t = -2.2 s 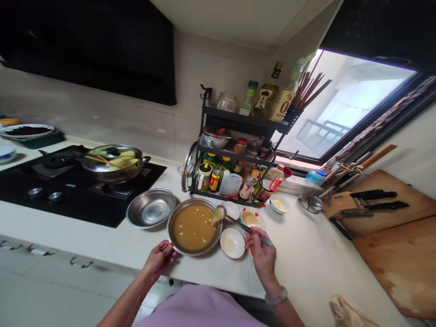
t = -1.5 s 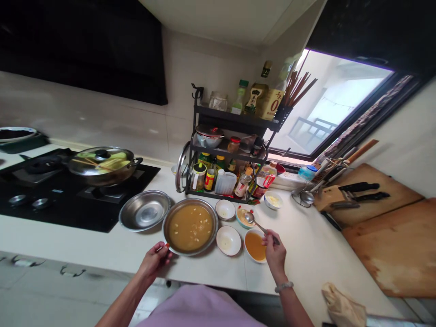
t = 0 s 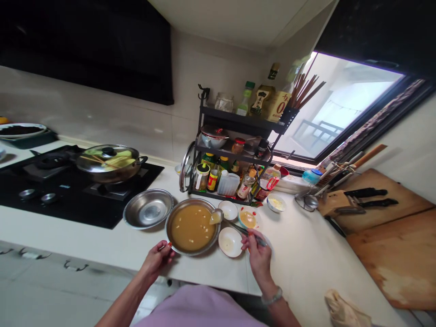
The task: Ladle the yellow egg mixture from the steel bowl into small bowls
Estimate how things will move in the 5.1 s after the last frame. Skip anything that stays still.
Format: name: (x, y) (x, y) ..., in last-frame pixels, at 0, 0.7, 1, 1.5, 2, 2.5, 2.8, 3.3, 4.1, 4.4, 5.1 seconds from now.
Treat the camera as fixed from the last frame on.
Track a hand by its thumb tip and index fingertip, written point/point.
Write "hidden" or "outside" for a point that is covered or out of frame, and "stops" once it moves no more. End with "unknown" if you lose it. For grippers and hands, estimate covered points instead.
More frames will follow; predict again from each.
small steel ladle: (237, 227) (264, 228) (263, 231) (268, 231) (251, 226) (232, 225) (262, 225) (265, 233) (256, 226) (235, 226) (260, 226)
right hand: (251, 233)/(248, 230) (271, 235)/(269, 232) (275, 232)/(274, 233) (283, 235)/(282, 236) (266, 229)/(264, 229) (246, 242)/(241, 237) (273, 230)/(272, 229) (277, 234)/(277, 236) (271, 229)/(270, 230) (248, 231)/(247, 229) (268, 234)/(268, 232)

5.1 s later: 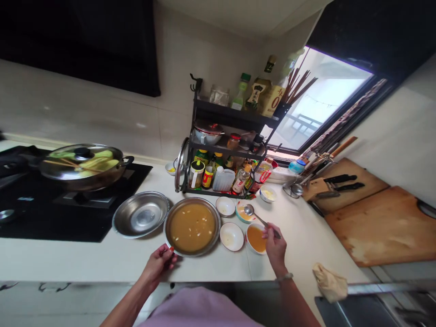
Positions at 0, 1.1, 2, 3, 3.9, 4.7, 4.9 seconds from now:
small steel ladle: (261, 220) (275, 224) (261, 215) (271, 221) (242, 226) (267, 224) (270, 222)
right hand: (270, 226)/(268, 224) (289, 224)/(284, 223) (272, 226)/(266, 221) (284, 220)/(279, 221) (254, 237)/(247, 234) (280, 222)/(276, 223) (282, 222)/(279, 222)

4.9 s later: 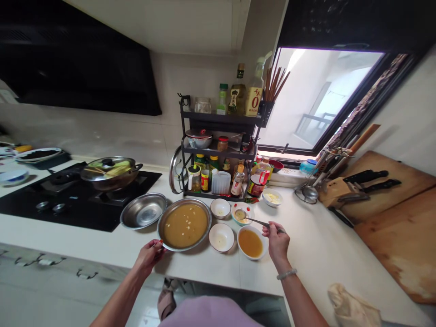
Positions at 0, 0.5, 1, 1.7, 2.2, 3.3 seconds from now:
small steel ladle: (258, 222) (240, 215) (216, 221) (255, 225) (258, 221) (246, 215)
left hand: (164, 243)/(159, 243) (165, 242)/(159, 244) (165, 242)/(159, 245) (165, 242)/(159, 244) (165, 243)/(159, 244) (166, 231)/(164, 232)
right hand: (270, 221)/(269, 222) (253, 213)/(252, 215) (227, 233)/(219, 229) (265, 224)/(265, 225) (270, 220)/(270, 222) (256, 225)/(252, 220)

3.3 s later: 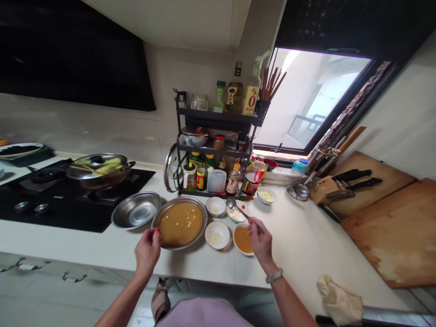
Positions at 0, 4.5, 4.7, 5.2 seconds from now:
small steel ladle: (243, 213) (267, 218) (267, 217) (242, 213)
right hand: (253, 223)/(248, 218) (281, 219)/(280, 220) (282, 218)/(281, 220) (257, 212)/(257, 214)

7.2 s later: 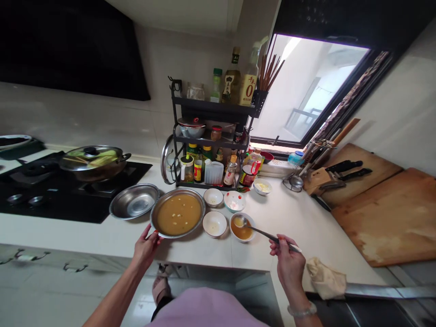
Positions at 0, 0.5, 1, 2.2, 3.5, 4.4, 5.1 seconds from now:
small steel ladle: (264, 233) (264, 233) (251, 224) (262, 240) (217, 218) (267, 240) (228, 218)
right hand: (280, 235)/(278, 236) (281, 236)/(280, 236) (266, 224)/(265, 224) (276, 244)/(272, 242) (229, 237)/(222, 231) (284, 242)/(282, 242) (243, 218)/(240, 218)

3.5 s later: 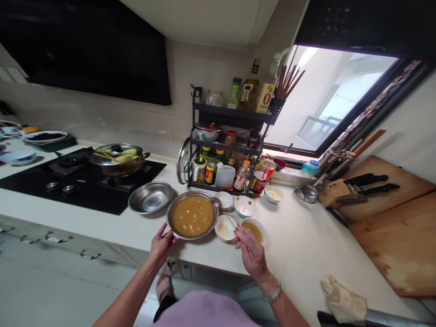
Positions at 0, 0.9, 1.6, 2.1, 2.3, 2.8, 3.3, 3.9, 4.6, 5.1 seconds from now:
small steel ladle: (231, 220) (279, 249) (241, 221) (239, 219) (267, 234) (279, 247) (272, 238) (227, 221) (273, 248) (279, 246)
right hand: (242, 240)/(235, 234) (299, 253)/(296, 253) (256, 223)/(253, 223) (254, 240)/(248, 233) (278, 245)/(272, 239) (297, 251)/(295, 252) (290, 239)/(288, 240) (237, 232)/(231, 228) (286, 254)/(281, 250) (296, 249)/(295, 250)

